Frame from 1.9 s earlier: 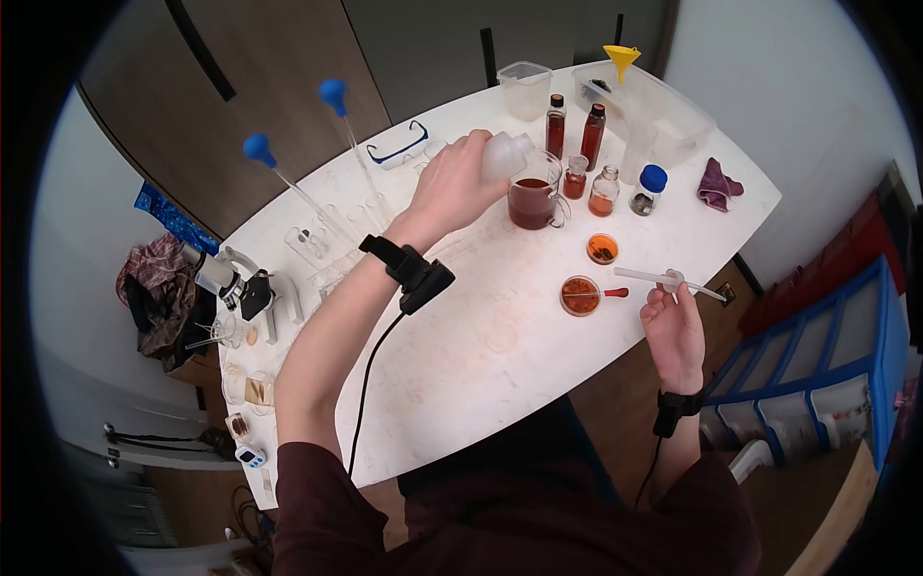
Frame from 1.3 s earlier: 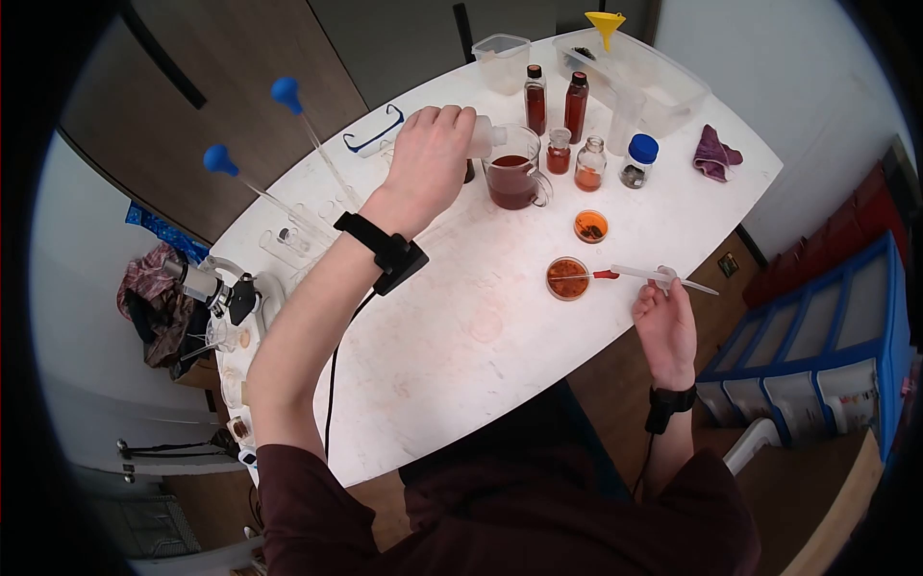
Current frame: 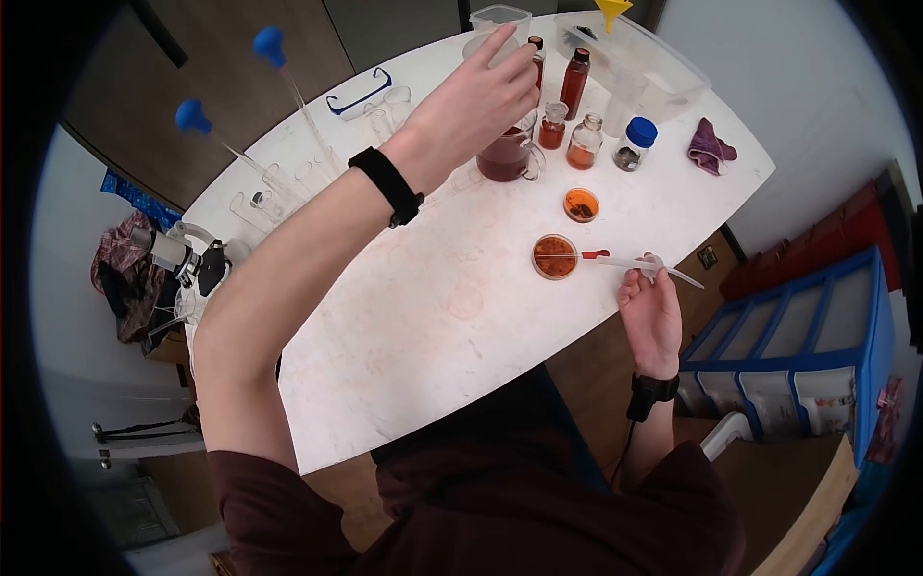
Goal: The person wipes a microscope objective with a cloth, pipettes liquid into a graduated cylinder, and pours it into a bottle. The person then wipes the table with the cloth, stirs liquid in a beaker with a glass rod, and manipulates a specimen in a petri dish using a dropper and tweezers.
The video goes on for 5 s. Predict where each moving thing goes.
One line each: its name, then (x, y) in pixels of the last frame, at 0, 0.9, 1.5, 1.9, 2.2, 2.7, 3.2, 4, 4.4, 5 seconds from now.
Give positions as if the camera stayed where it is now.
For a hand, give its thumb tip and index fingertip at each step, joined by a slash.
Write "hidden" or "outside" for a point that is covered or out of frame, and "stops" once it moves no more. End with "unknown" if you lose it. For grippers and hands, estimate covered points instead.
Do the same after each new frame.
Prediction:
translucent plastic wash bottle: (508, 69) (499, 63) (461, 95) (396, 341) (386, 386) (377, 409) (368, 426) (274, 423) (302, 443) (300, 405)
wash bottle cap with curved nozzle and tube: (650, 265) (650, 265) (653, 265) (656, 252) (516, 258) (364, 373) (334, 393) (225, 403) (232, 419) (244, 382)
left hand: (485, 99)/(520, 81) (487, 95)/(523, 77) (459, 128)/(449, 75) (417, 378)/(390, 303) (415, 423)/(376, 354) (389, 441)/(370, 373) (331, 444)/(390, 386) (286, 457)/(279, 387) (274, 467)/(321, 388) (326, 419)/(290, 360)
right hand: (664, 271)/(647, 255) (664, 271)/(648, 256) (666, 272)/(650, 257) (672, 259)/(644, 234) (502, 288)/(496, 223) (370, 399)/(343, 355) (343, 439)/(327, 386) (258, 431)/(232, 391) (260, 461)/(221, 425) (259, 420)/(239, 411)

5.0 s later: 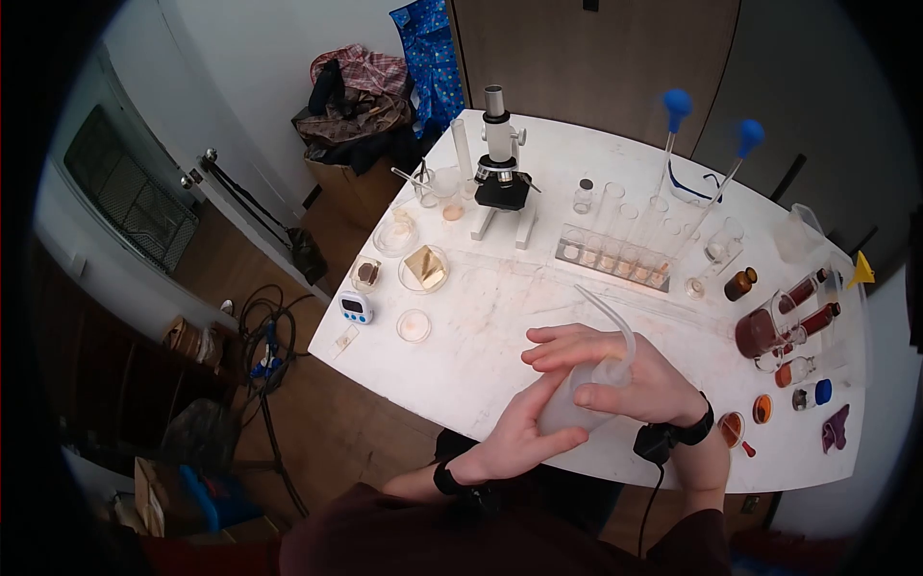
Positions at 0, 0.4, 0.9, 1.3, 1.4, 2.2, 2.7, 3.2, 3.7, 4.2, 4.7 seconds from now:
translucent plastic wash bottle: (574, 405) (496, 351) (369, 118) (415, 136) (423, 137) (439, 150) stops
wash bottle cap with curved nozzle and tube: (614, 373) (498, 309) (365, 86) (407, 113) (415, 115) (433, 128) stops
left hand: (586, 433)/(580, 358) (503, 377)/(492, 303) (376, 103)/(359, 95) (417, 132)/(402, 120) (425, 137)/(414, 124) (440, 154)/(435, 135) (368, 125)/(368, 123) (348, 252)/(365, 226) (435, 311)/(448, 285) (574, 486)/(617, 452) (592, 492)/(640, 463)
right hand: (574, 403)/(538, 371) (568, 378)/(549, 308) (511, 396)/(510, 394) (517, 374)/(511, 379) (518, 374)/(511, 380) (517, 377)/(529, 386) (512, 375)/(539, 381) (537, 331)/(561, 360) (672, 274)/(649, 343) (600, 284)/(608, 335) (562, 315)/(578, 352)

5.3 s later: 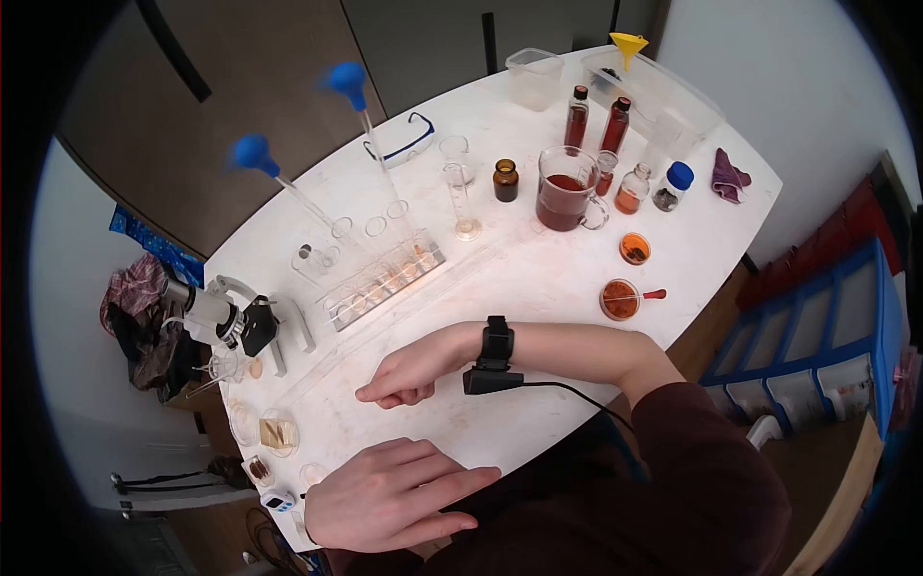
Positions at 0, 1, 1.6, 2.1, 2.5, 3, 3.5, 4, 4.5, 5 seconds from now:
glass pipette with blue bulb: (374, 141) (374, 141) (374, 141) (374, 141) (374, 141) (374, 141) (374, 141) (376, 152) (385, 152) (391, 157)
left hand: (474, 521)/(488, 470) (337, 334)/(322, 313) (342, 330)/(327, 306) (344, 329)/(330, 310) stops
right hand: (360, 399)/(406, 402) (417, 269)/(426, 251) (432, 266)/(440, 250) (420, 272)/(420, 253) (427, 266)/(444, 255) (420, 261)/(429, 227) (403, 244)/(414, 199) (397, 249)/(393, 199) (396, 246)/(395, 196) (396, 238)/(392, 184)

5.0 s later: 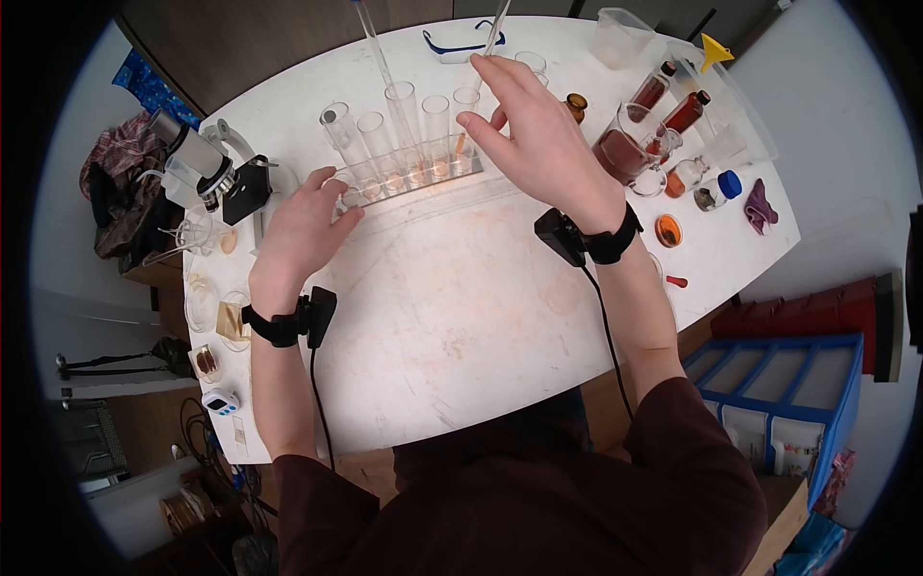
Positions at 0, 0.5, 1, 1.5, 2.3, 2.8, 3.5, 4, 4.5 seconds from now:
glass pipette with blue bulb: (492, 36) (481, 37) (471, 39) (476, 39) (486, 31) (486, 17) stops
right hand: (469, 120)/(482, 63) (463, 126)/(472, 77) (460, 129)/(467, 84) (462, 129)/(469, 82) (471, 126)/(478, 82) (478, 149)/(495, 140) (443, 356)/(452, 324) stops

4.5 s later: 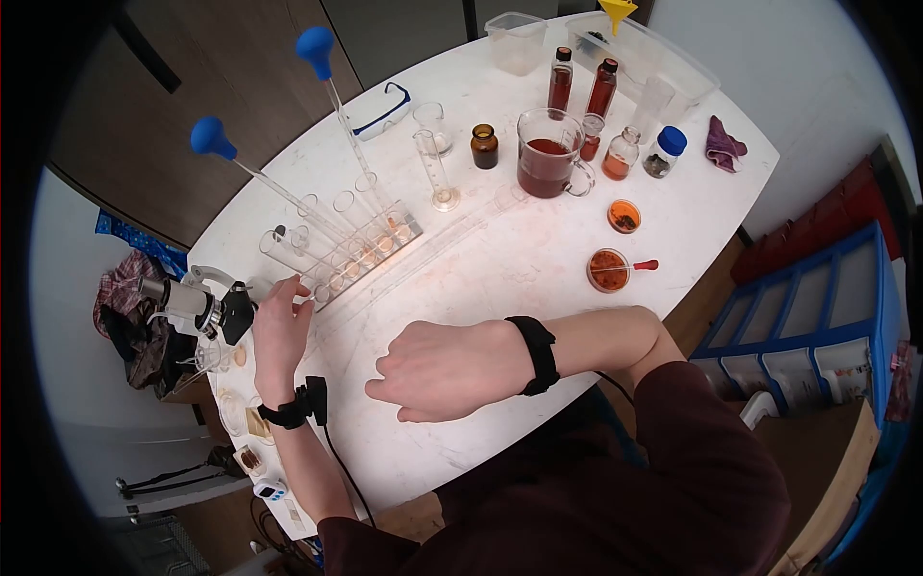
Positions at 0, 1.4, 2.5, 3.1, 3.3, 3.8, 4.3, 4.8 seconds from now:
left hand: (307, 304)/(301, 282) (305, 303)/(303, 291) (305, 301)/(300, 292) (306, 301)/(300, 294) (306, 300)/(300, 294) (311, 309)/(297, 301) (315, 309)/(301, 296) (322, 332)/(311, 326)
right hand: (412, 410)/(411, 384) (414, 412)/(413, 386) (415, 415)/(409, 387) (416, 415)/(411, 389) (416, 416)/(411, 390) (411, 428)/(401, 401) (401, 465)/(383, 440) (475, 501)/(459, 486)

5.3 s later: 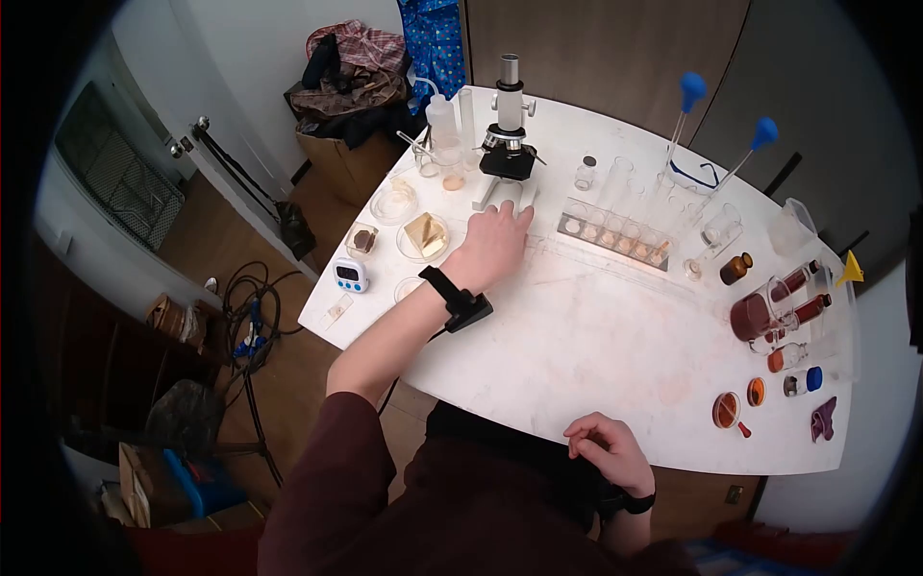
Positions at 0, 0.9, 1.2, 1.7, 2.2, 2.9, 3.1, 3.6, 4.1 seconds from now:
white and black microscope: (506, 143) (507, 142) (508, 145) (510, 166) (513, 194) (537, 267) (541, 275) stops
left hand: (524, 236)/(523, 216) (525, 215)/(526, 211) (532, 217)/(531, 213) (539, 237)/(535, 232) (541, 271)/(541, 265) (561, 348)/(560, 342) (566, 355)/(562, 351) (504, 358)/(509, 339) (477, 356)/(481, 349)
right hand: (576, 442)/(568, 436) (584, 436)/(580, 433) (584, 436)/(579, 433) (586, 438)/(581, 432) (584, 437)/(579, 433) (584, 436)/(580, 430) (613, 446)/(609, 436) (782, 344)/(788, 342) (774, 331)/(763, 344)

